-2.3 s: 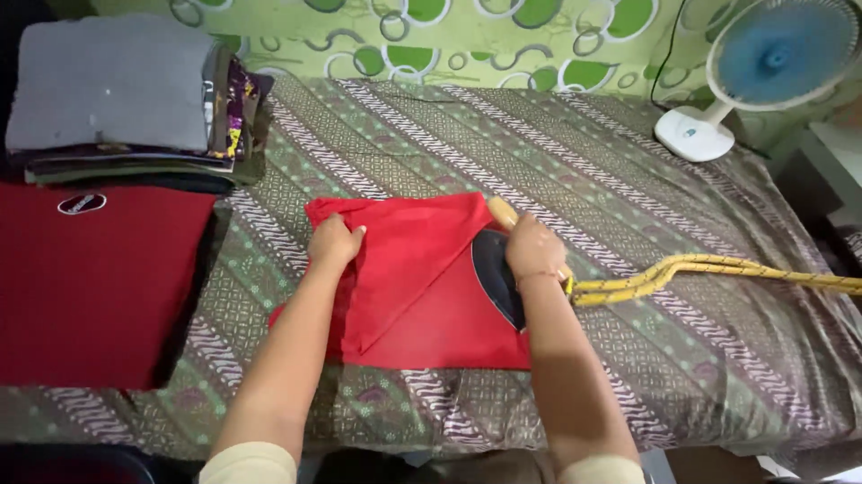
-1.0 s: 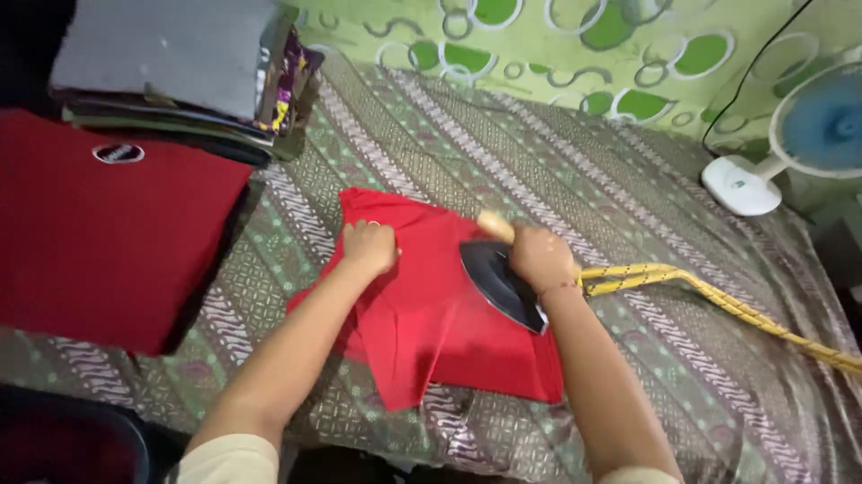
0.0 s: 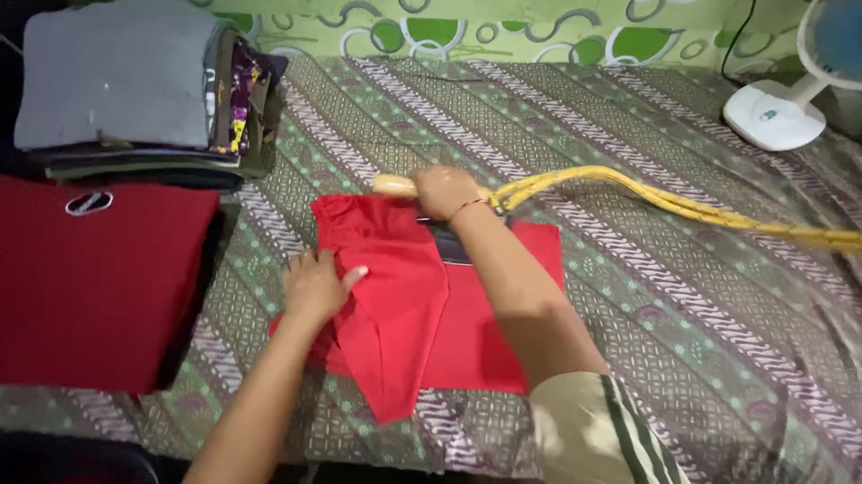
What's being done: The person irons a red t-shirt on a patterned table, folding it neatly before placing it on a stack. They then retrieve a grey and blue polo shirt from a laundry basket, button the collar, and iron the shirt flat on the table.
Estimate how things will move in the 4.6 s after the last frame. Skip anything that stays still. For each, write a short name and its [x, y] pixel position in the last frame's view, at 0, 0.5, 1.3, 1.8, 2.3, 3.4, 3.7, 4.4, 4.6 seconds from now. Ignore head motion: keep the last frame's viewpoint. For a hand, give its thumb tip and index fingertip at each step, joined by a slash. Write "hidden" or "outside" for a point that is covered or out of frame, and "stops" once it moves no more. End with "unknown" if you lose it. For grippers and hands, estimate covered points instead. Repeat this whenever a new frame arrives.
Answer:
bright red shorts: [424, 304] [436, 298] [431, 283] [442, 291] [440, 290] [366, 293] [377, 281] [448, 337] [450, 346]
black iron with wooden handle: [447, 226] [576, 240] [674, 265] stops
left hand: [361, 271]/[327, 259] [382, 268]/[368, 250] [517, 389]/[516, 372] [578, 394]/[580, 372] [519, 401]/[524, 382] [415, 393]/[411, 361] [416, 385]/[417, 372] [377, 445]/[374, 435] [383, 444]/[369, 429]
right hand: [424, 192]/[427, 189] [589, 204]/[587, 198] [562, 234]/[566, 224] [612, 284]/[609, 273] [566, 365]/[592, 363] [348, 291]/[345, 248] [462, 215]/[466, 197] [571, 357]/[574, 346] [566, 381]/[583, 360]

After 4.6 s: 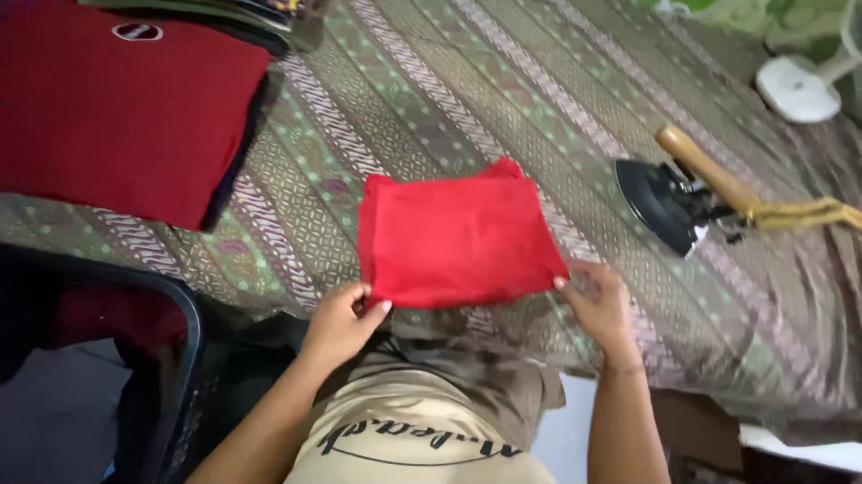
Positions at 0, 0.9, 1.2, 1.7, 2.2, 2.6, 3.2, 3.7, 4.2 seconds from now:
bright red shorts: [458, 239] [454, 255] [455, 249] [450, 218] [446, 220] [448, 222] [473, 263] [527, 103] [494, 148]
left hand: [386, 310]/[374, 298] [384, 225]/[376, 216] [390, 243]/[384, 231] [370, 232]/[351, 215] [374, 293]/[360, 269] [375, 297]/[366, 284] [362, 284]/[355, 275] [423, 7]/outside [405, 176]/[394, 161]
right hand: [555, 286]/[573, 273] [526, 218]/[529, 198] [529, 220]/[536, 206] [531, 183]/[543, 163] [550, 253]/[558, 246] [553, 259]/[557, 254] [627, 296]/[634, 287] [684, 77]/[696, 73] [574, 215]/[585, 209]

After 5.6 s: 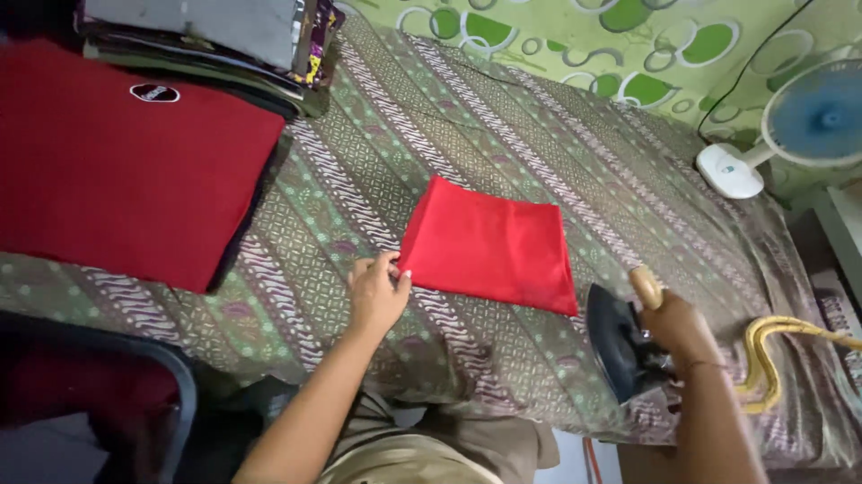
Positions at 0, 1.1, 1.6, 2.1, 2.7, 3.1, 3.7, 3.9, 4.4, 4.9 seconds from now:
black iron with wooden handle: [636, 339] [518, 243] [445, 210] [464, 270] [559, 270] [557, 228] [619, 290] [661, 297] [672, 306] [672, 306]
left hand: [405, 277]/[396, 256] [407, 273]/[400, 253] [399, 283]/[395, 270] [357, 266]/[346, 256] [384, 264]/[384, 262] [396, 282]/[396, 262] [402, 273]/[396, 258] [400, 270]/[396, 258] [408, 261]/[399, 253] [404, 267]/[397, 263]
right hand: [648, 318]/[652, 313] [520, 206]/[525, 199] [452, 182]/[451, 166] [455, 246]/[442, 233] [567, 238]/[575, 227] [567, 191]/[574, 193] [634, 263]/[635, 247] [666, 266]/[680, 242] [571, 293]/[568, 290] [573, 303]/[574, 304]

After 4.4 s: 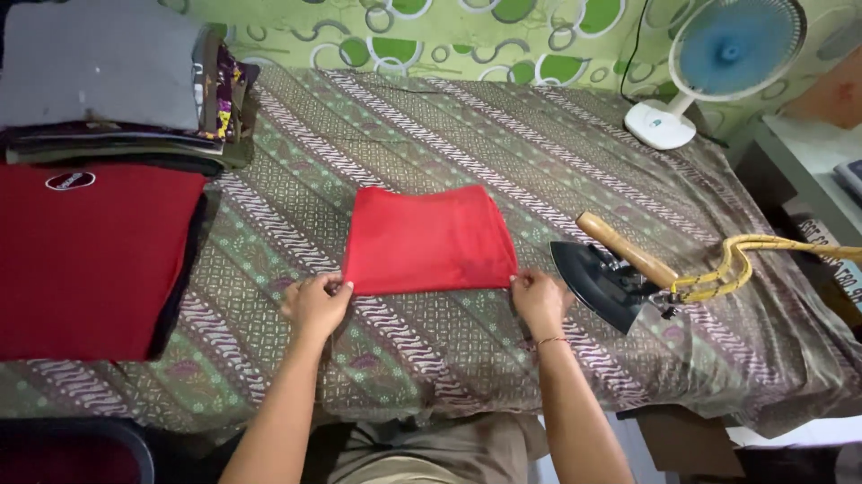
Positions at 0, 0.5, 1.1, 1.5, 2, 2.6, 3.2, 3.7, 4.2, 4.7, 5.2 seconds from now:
bright red shorts: [428, 242] [430, 242] [429, 258] [431, 325] [424, 315] [422, 286] [428, 217] [425, 236] [442, 308] [414, 286] [409, 284]
left hand: [348, 287]/[341, 281] [345, 294]/[338, 292] [348, 312]/[340, 304] [303, 303]/[289, 300] [335, 243]/[326, 248] [343, 221]/[339, 222] [340, 262]/[334, 255] [339, 291]/[334, 280] [303, 276]/[296, 265] [318, 227]/[316, 226] [357, 294]/[348, 278]
right hand: [518, 281]/[518, 279] [527, 290]/[530, 291] [531, 309]/[536, 305] [591, 308]/[598, 309] [518, 260]/[528, 264] [504, 238]/[508, 245] [529, 265]/[534, 262] [521, 293]/[522, 286] [587, 295]/[592, 289] [507, 232]/[508, 235] [558, 244]/[581, 224]

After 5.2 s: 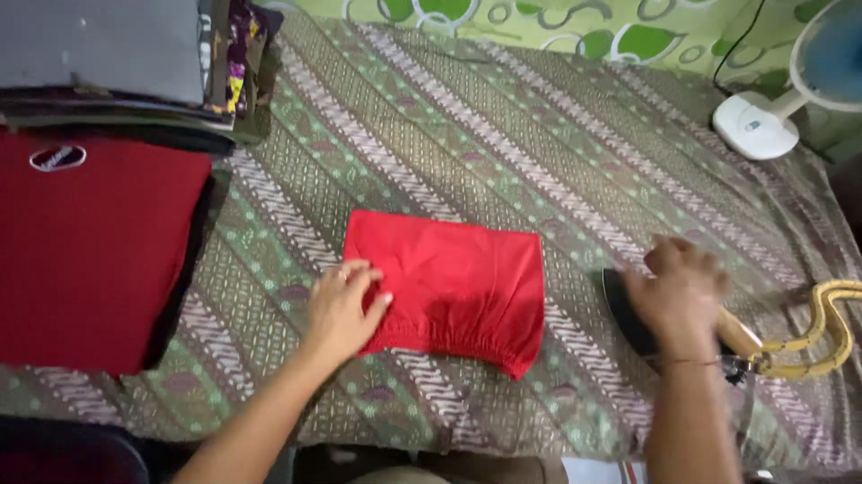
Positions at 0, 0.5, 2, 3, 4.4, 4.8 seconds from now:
black iron with wooden handle: [653, 317] [666, 327] [464, 291] [422, 264] [659, 282] [659, 282]
left hand: [385, 298]/[376, 278] [383, 336]/[371, 317] [387, 344]/[383, 329] [390, 348]/[388, 339] [367, 209]/[365, 197] [378, 214]/[375, 207]
right hand: [622, 267]/[654, 246] [677, 291]/[685, 281] [465, 240]/[460, 230] [426, 218]/[419, 211] [561, 225]/[572, 201] [542, 239]/[548, 229]

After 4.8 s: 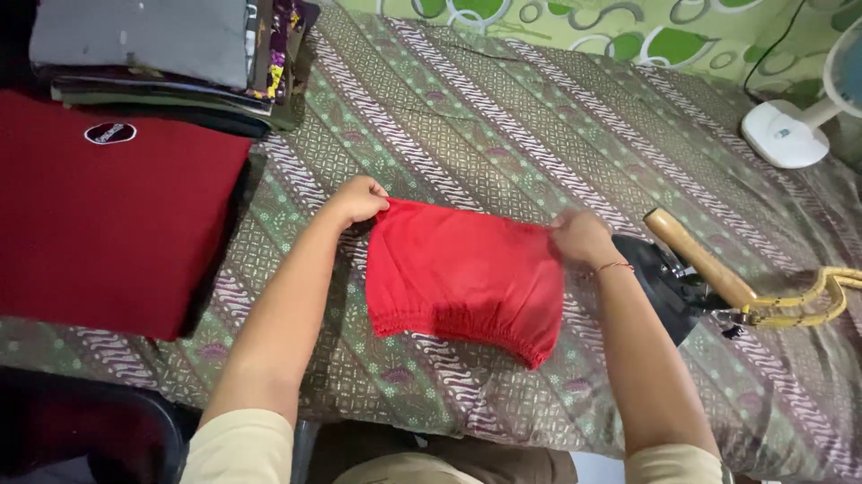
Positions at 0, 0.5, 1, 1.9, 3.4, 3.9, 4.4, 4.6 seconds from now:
bright red shorts: [465, 280] [506, 150] [471, 319] [464, 315] [299, 277] [50, 189] [36, 203] [42, 203]
left hand: [389, 208]/[386, 201] [364, 149]/[373, 140] [355, 358]/[363, 352] [363, 338]/[345, 319] [228, 337]/[222, 267] outside outside outside
right hand: [554, 237]/[561, 227] [647, 185]/[651, 168] [576, 379]/[571, 369] [564, 333]/[573, 319] [423, 183]/[424, 166] [182, 156]/[214, 131] [205, 220]/[227, 151] [199, 227]/[226, 162]

